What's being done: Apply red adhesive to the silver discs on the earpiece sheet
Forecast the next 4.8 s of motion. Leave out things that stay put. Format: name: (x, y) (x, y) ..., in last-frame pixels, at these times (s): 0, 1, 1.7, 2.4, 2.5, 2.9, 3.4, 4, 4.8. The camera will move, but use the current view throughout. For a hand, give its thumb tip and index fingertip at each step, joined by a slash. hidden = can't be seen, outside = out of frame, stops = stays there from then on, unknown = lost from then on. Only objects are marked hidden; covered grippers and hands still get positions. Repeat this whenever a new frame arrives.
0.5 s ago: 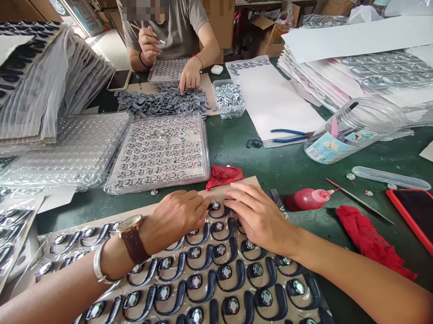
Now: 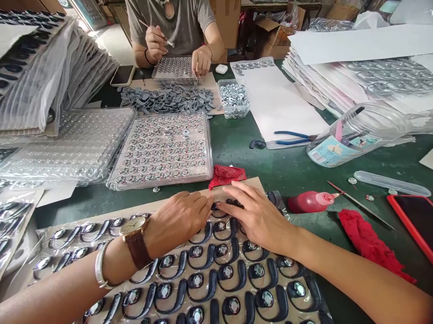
red adhesive squeeze bottle: (311, 202) (311, 202) (244, 147) (236, 171) (234, 175) (231, 182) (232, 181) (232, 178) (234, 176)
black tweezers: hidden (194, 291) (190, 246) (205, 239) (206, 240) (214, 226) (214, 226) (213, 224) (207, 235)
right hand: (241, 213)/(219, 204) (245, 267)/(226, 259) (237, 136)/(236, 158) (220, 175)/(222, 179) (218, 181)/(220, 184) (214, 193)/(217, 190) (214, 190)/(217, 191) (215, 183)/(224, 193) (218, 180)/(226, 192)

